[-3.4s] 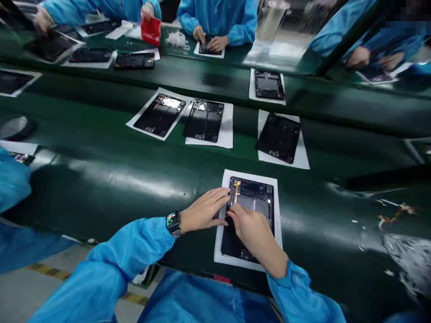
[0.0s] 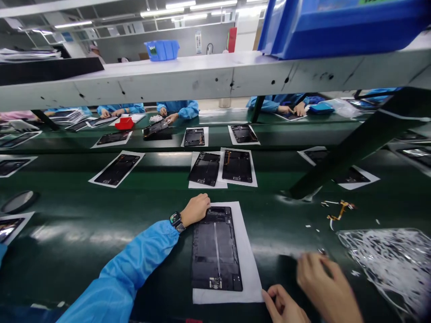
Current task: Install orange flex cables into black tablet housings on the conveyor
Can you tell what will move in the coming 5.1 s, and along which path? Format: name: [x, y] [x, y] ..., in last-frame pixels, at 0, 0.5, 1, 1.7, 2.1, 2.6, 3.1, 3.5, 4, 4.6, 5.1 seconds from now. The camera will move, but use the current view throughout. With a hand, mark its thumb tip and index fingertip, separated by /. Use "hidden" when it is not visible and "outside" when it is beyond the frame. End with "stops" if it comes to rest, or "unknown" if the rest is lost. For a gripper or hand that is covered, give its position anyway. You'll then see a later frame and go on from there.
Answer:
black tablet housing on white sheet: [216, 248] [224, 253] [215, 237] stops
orange flex cable: hidden [287, 246] [283, 245] [212, 214] [200, 212] stops
left hand: [211, 205]/[209, 209] [197, 204]/[197, 206] [193, 200]/[195, 201] [213, 232]/[212, 228] [192, 227]/[194, 226] [195, 228]/[193, 222] [194, 222]/[196, 223] [196, 226]/[200, 223] [196, 228]/[201, 225] stops
right hand: [287, 273]/[281, 282] [287, 276]/[268, 262] [332, 260]/[327, 267] [204, 200]/[209, 201] [200, 204]/[200, 205] [200, 205]/[201, 202] [201, 205]/[205, 200] stops

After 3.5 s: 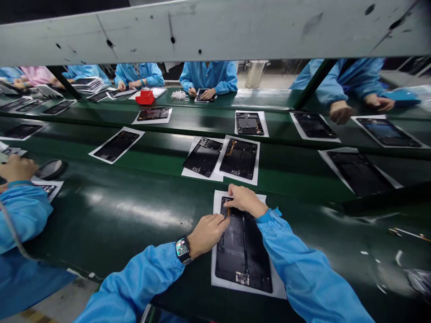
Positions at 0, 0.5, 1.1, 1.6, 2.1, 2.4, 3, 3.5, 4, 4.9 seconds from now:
left hand: [224, 226]/[228, 223] [225, 229]/[230, 226] [228, 229]/[231, 227] [228, 230]/[230, 228] [228, 230]/[231, 228] [232, 236]/[231, 228] [223, 234]/[228, 230] [224, 240]/[229, 231] [218, 240]/[225, 219] [219, 248]/[221, 219]
right hand: [226, 205]/[231, 196] [228, 202]/[232, 195] [229, 202]/[234, 194] [229, 203]/[234, 194] [229, 202]/[234, 194] [231, 200]/[234, 194] [242, 229]/[247, 235] [244, 235]/[243, 236] [231, 232]/[229, 233] [223, 233]/[223, 234]

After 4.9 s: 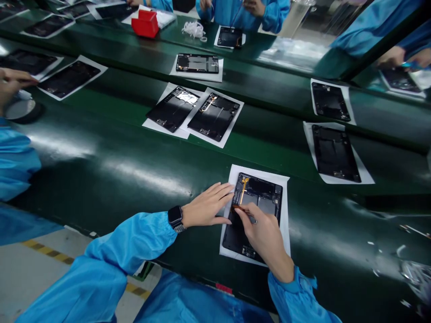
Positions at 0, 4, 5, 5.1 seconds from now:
orange flex cable: [242, 195] [191, 92] stops
left hand: [232, 224]/[238, 195] [254, 243]/[245, 221] [258, 214]/[259, 213] [258, 216]/[259, 214]

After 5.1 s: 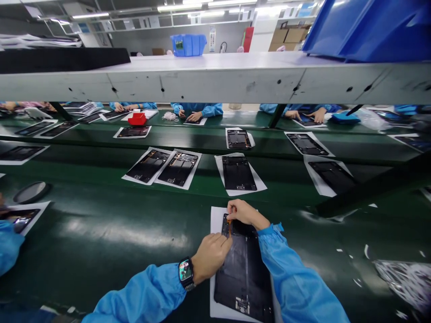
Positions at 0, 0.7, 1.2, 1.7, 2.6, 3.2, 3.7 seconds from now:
left hand: [229, 245]/[232, 243] [227, 246]/[230, 245] [227, 248]/[232, 246] [228, 249]/[232, 246] [223, 257]/[229, 246] [221, 265]/[224, 239] [221, 265]/[224, 239]
right hand: [229, 218]/[230, 214] [228, 222]/[232, 214] [230, 220]/[235, 215] [230, 219]/[236, 214] [239, 245]/[240, 248] [228, 249]/[225, 252] [226, 253]/[222, 255]

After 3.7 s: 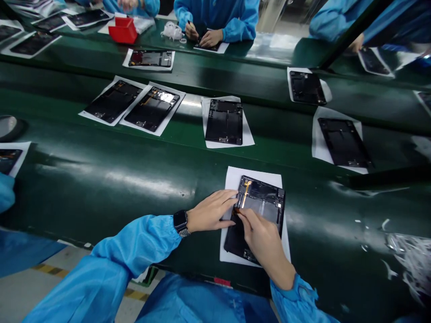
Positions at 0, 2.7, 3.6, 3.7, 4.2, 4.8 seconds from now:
black tablet housing on white sheet: [224, 122] [197, 122] [192, 147] [213, 167] [228, 219] [228, 223]
orange flex cable: [245, 194] [193, 98] stops
orange flex cable: hidden hidden [310, 227] [306, 225] [324, 251] [269, 278]
left hand: [235, 224]/[242, 202] [224, 92]/[220, 93] [185, 169]/[178, 165] [201, 183]/[193, 175] [207, 232]/[202, 225] [228, 180]/[225, 179]

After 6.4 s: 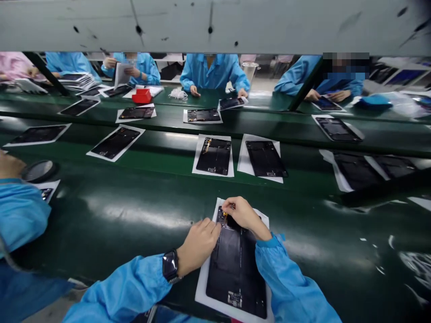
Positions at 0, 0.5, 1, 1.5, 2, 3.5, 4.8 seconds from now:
left hand: [216, 232]/[221, 228] [221, 237]/[224, 232] [221, 241]/[226, 238] [220, 240]/[226, 238] [222, 244]/[226, 241] [216, 253]/[224, 228] [213, 258]/[219, 225]
right hand: [225, 209]/[223, 212] [225, 210]/[225, 211] [225, 214]/[232, 208] [226, 213]/[231, 206] [227, 212]/[233, 204] [228, 247]/[224, 248] [216, 244]/[216, 250]

